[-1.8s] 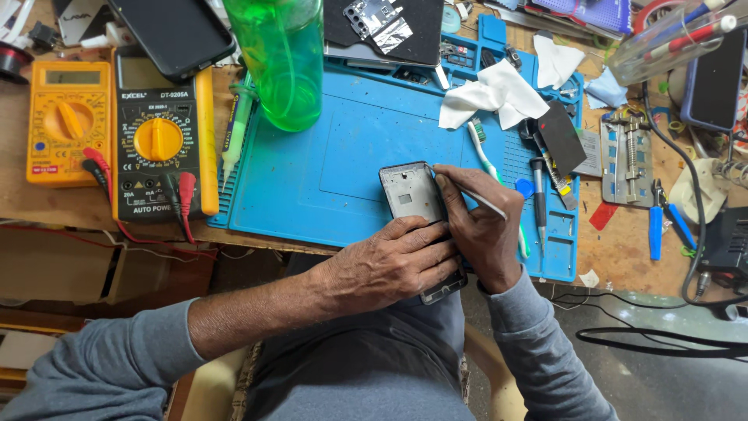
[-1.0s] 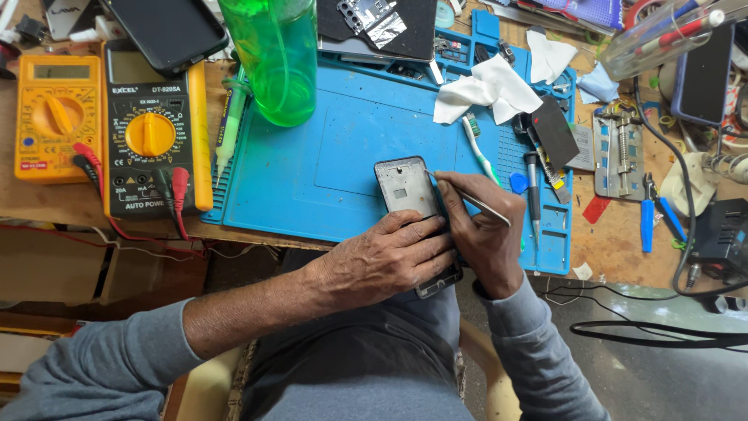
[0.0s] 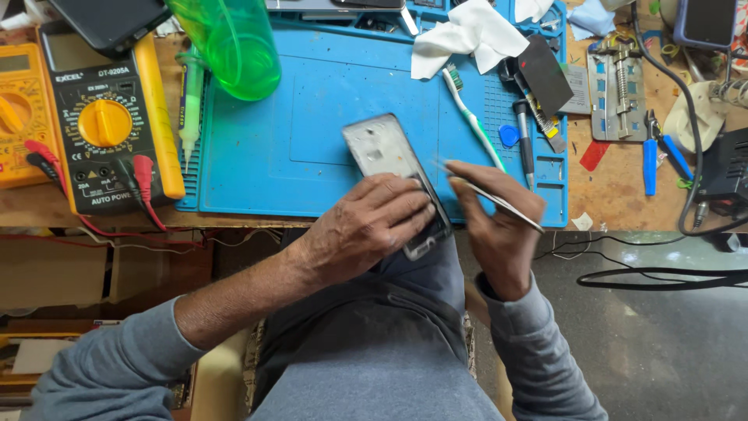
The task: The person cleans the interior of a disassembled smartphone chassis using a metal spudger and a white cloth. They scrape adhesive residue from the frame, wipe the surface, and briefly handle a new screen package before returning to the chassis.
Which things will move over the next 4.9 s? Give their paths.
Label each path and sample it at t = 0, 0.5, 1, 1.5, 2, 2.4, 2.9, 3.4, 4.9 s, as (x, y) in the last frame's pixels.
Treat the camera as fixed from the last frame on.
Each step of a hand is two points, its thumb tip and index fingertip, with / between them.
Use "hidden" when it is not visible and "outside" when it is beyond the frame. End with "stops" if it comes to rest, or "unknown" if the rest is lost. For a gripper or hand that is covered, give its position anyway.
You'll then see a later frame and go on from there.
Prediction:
smartphone chassis: (396, 186) (349, 223) (317, 167) (323, 167) (331, 160) (329, 163) (339, 160) (313, 169) (324, 152)
metal tweezers (spudger): (493, 199) (443, 182) (463, 156) stops
white cleaning cloth: (439, 48) (439, 48) (473, 33) (313, 80) (340, 67) (343, 87) (349, 67) (252, 185) (326, 162)
left hand: (406, 228)/(431, 208) (338, 264)/(376, 253) (263, 212)/(308, 179) (333, 231)/(285, 132) (328, 226)/(289, 156) (331, 222)/(289, 156) (338, 237)/(268, 151) (328, 236)/(188, 164) (329, 231)/(249, 150)
right hand: (455, 180)/(457, 164) (432, 203)/(452, 194) (480, 35)/(484, 27) (328, 147)/(309, 105) (357, 70)/(343, 55) (360, 83)/(363, 80) (384, 90)/(389, 81) (309, 168)/(282, 155) (380, 183)/(347, 157)

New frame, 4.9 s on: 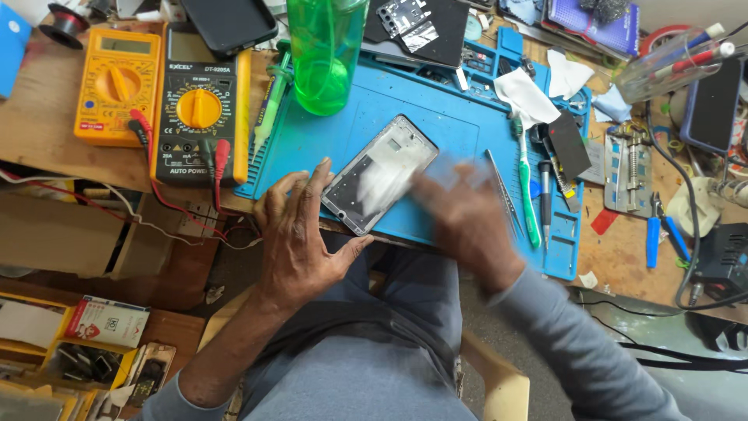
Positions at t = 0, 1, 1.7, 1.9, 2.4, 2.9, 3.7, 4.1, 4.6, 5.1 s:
smartphone chassis: (380, 174) (383, 170) (388, 168) (384, 167) (399, 182) (399, 194) (410, 192) (410, 192) (405, 193) (401, 190)
metal tweezers (spudger): (504, 192) (504, 192) (504, 192) (504, 192) (504, 192) (530, 210) (524, 271) (566, 237) (471, 177) (444, 161)
white cleaning cloth: (383, 181) (341, 192) (477, 165) (423, 133) (491, 168) stops
left hand: (371, 243)/(325, 161) (368, 243)/(329, 158) (407, 208)/(408, 136) (402, 198)/(407, 136) (407, 186)/(399, 127) (402, 164)/(397, 135) (472, 281)/(476, 270) (374, 262)/(411, 188) (397, 236)/(426, 228) (396, 244)/(424, 231)
right hand: (424, 208)/(399, 181) (394, 220)/(355, 195) (489, 179)/(490, 155) (435, 147)/(419, 130) (535, 211)/(537, 195) (529, 221)/(534, 215) (496, 298)/(513, 251) (564, 245)/(554, 226) (442, 169)/(445, 153) (424, 158)/(425, 140)

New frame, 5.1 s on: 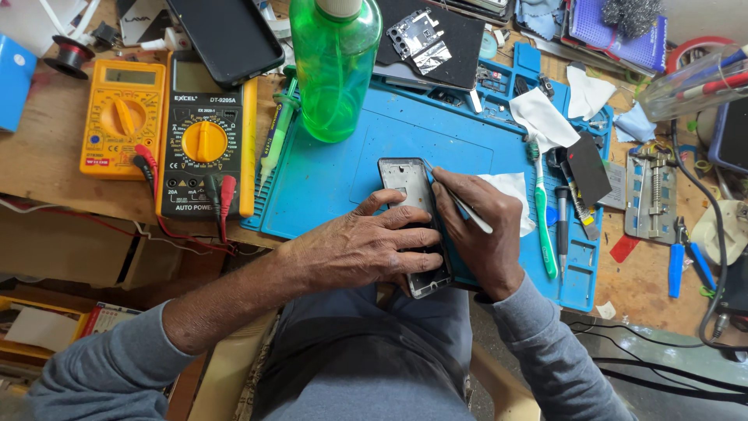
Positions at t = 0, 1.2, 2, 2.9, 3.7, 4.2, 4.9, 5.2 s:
metal tweezers (spudger): (460, 202) (463, 202) (461, 199) (449, 192) (465, 198) (487, 268) (497, 304) (491, 300)
right hand: (438, 189)/(438, 170) (435, 184)/(435, 167) (432, 183)/(433, 165) (431, 178)/(428, 162) (441, 192)/(443, 180) (459, 229)/(459, 215) (469, 268)/(471, 253) (468, 274)/(472, 258)

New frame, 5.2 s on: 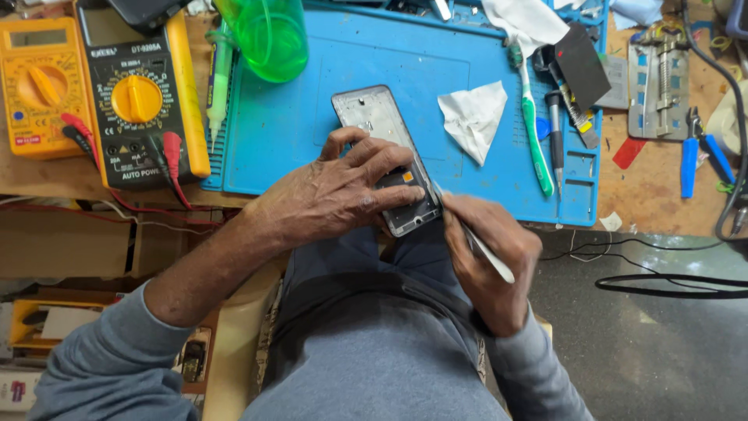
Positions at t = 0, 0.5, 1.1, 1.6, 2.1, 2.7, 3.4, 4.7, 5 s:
smartphone chassis: (387, 160) (387, 162) (386, 161) (386, 156) (384, 162) (384, 172) (381, 168) (383, 180) (381, 173)
metal tweezers (spudger): (476, 237) (470, 238) (460, 222) (460, 217) (460, 216) (456, 229) (452, 214) (439, 184) (438, 166)
left hand: (386, 231)/(423, 200) (385, 234)/(425, 198) (386, 233)/(423, 202) (383, 234)/(422, 200) (383, 228)/(421, 203) (382, 226)/(420, 202) (381, 235)/(416, 202) (378, 233)/(414, 210) (378, 232)/(412, 213)
right hand: (449, 213)/(451, 195) (452, 223)/(446, 206) (449, 211)/(443, 195) (447, 207)/(442, 191) (445, 210)/(439, 192) (442, 205)/(437, 187) (435, 197)/(432, 175) (417, 157)/(413, 135) (417, 153)/(412, 131)

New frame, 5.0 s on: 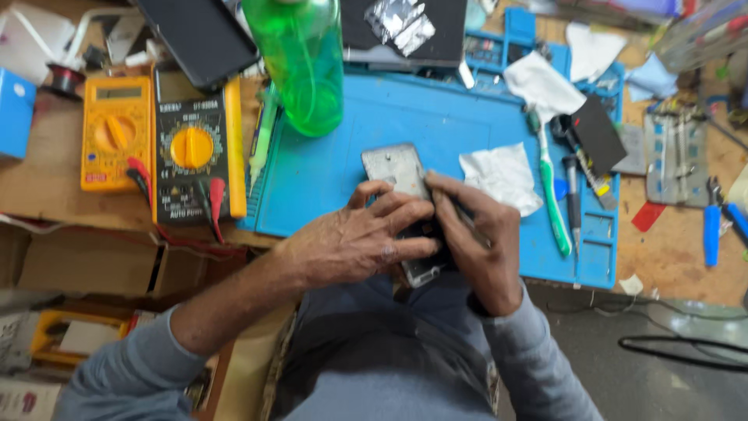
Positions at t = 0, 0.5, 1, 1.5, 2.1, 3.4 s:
metal tweezers (spudger): (458, 212) (456, 193) (449, 196) (446, 204) (446, 202) hidden
white cleaning cloth: (501, 177) (501, 177) (501, 177) (501, 177) (501, 177) (520, 183)
left hand: (400, 271)/(433, 254) (401, 271)/(434, 254) (401, 283)/(435, 255) (400, 278)/(430, 255) (402, 275)/(428, 255) (406, 254)/(440, 218)
right hand: (439, 200)/(435, 180) (437, 189)/(431, 169) (431, 183)/(423, 164) (428, 186)/(420, 167) (425, 187)/(417, 168) (519, 201)/(531, 193)

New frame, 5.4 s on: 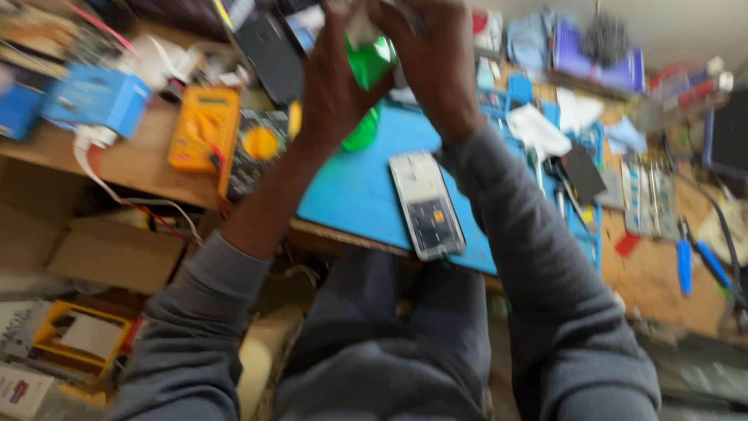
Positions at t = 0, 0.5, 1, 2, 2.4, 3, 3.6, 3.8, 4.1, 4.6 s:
smartphone chassis: (427, 206) (427, 206) (427, 206) (418, 206) (416, 209) (418, 213) stops
white cleaning cloth: (365, 23) (412, 64) (456, 103) (446, 192) (452, 218) (444, 196) (433, 164) (431, 159) (413, 163) (423, 159)

